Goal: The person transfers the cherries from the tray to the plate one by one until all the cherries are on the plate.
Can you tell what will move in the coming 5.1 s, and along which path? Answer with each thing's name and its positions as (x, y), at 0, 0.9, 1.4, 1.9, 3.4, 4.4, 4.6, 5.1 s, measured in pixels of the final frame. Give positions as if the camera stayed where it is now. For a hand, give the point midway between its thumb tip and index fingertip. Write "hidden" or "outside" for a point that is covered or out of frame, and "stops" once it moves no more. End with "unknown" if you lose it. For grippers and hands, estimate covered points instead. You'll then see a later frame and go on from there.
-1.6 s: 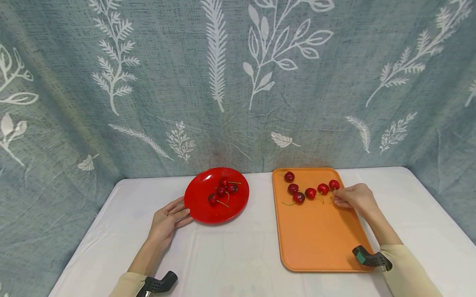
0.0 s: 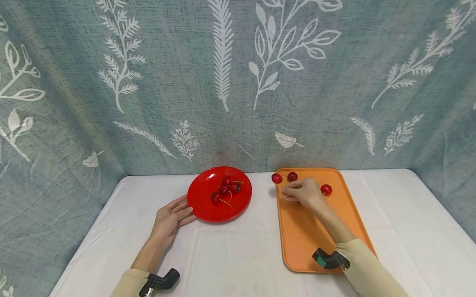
red cherry with stem: (277, 178) (244, 193) (228, 193) (226, 195) stops
right hand: (272, 187) (241, 199) (226, 200) (223, 202) (250, 181) (304, 182) (311, 187) (312, 198)

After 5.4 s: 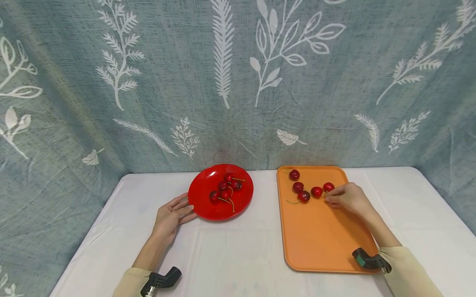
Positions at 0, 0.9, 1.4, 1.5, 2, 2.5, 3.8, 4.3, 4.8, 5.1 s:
red cherry with stem: (317, 191) (309, 182) (291, 179) (289, 180) (271, 184) (260, 189) (232, 191) stops
right hand: (313, 197) (306, 188) (290, 185) (287, 186) (270, 188) (259, 194) (231, 193) (232, 189) (245, 184) (260, 180)

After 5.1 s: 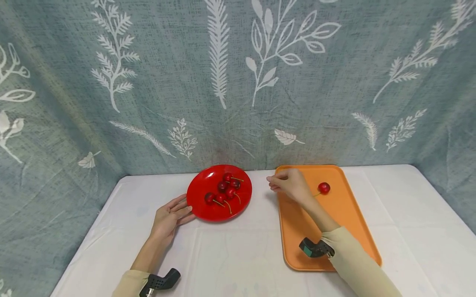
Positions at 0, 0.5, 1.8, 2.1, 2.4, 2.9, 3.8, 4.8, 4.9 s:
red cherry with stem: (324, 188) hidden (324, 186) (319, 185) (318, 183) (311, 173) (276, 175) (245, 186) (242, 187)
right hand: (258, 180) (281, 180) (308, 192) (308, 192) (310, 190) (303, 180) (269, 182) (239, 193) (238, 193)

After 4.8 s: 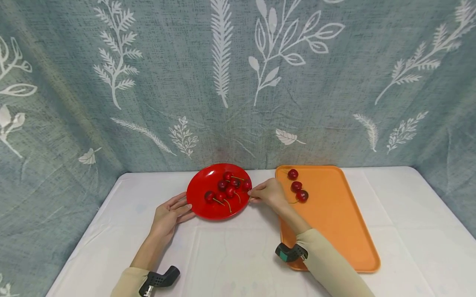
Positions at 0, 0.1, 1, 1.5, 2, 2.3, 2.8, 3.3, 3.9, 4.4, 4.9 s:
dark red cherry with stem: (296, 186) (296, 186) (296, 186) (296, 186) (296, 186) (296, 186) (296, 186) (299, 185) (300, 182) (298, 176) (287, 173)
right hand: (240, 192) (238, 192) (247, 191) (267, 182) (287, 180) (295, 180) (300, 181) (294, 184) (296, 184) (295, 179) (284, 176)

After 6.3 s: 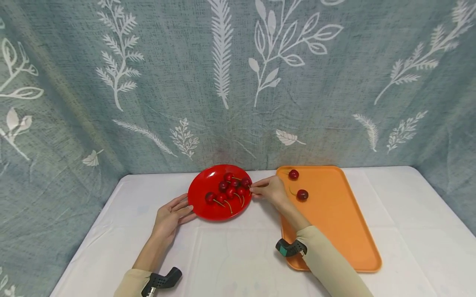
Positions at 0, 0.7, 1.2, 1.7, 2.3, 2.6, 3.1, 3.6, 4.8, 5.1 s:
dark red cherry with stem: (302, 195) (302, 195) (302, 195) (302, 198) (300, 206) (298, 205) (298, 214) (288, 219) (248, 195) (240, 197)
right hand: (241, 187) (252, 181) (274, 176) (286, 183) (279, 189) (275, 190) (275, 199) (273, 203) (249, 184) (241, 186)

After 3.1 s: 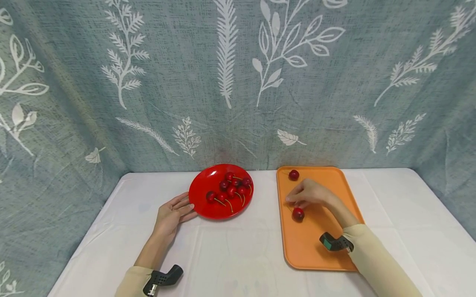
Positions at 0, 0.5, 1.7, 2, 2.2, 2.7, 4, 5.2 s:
dark red cherry with stem: (298, 214) (289, 218) (249, 195) (241, 197) (237, 198) stops
right hand: (275, 198) (274, 202) (250, 183) (242, 185) (239, 187) (238, 191) (271, 164) (270, 169)

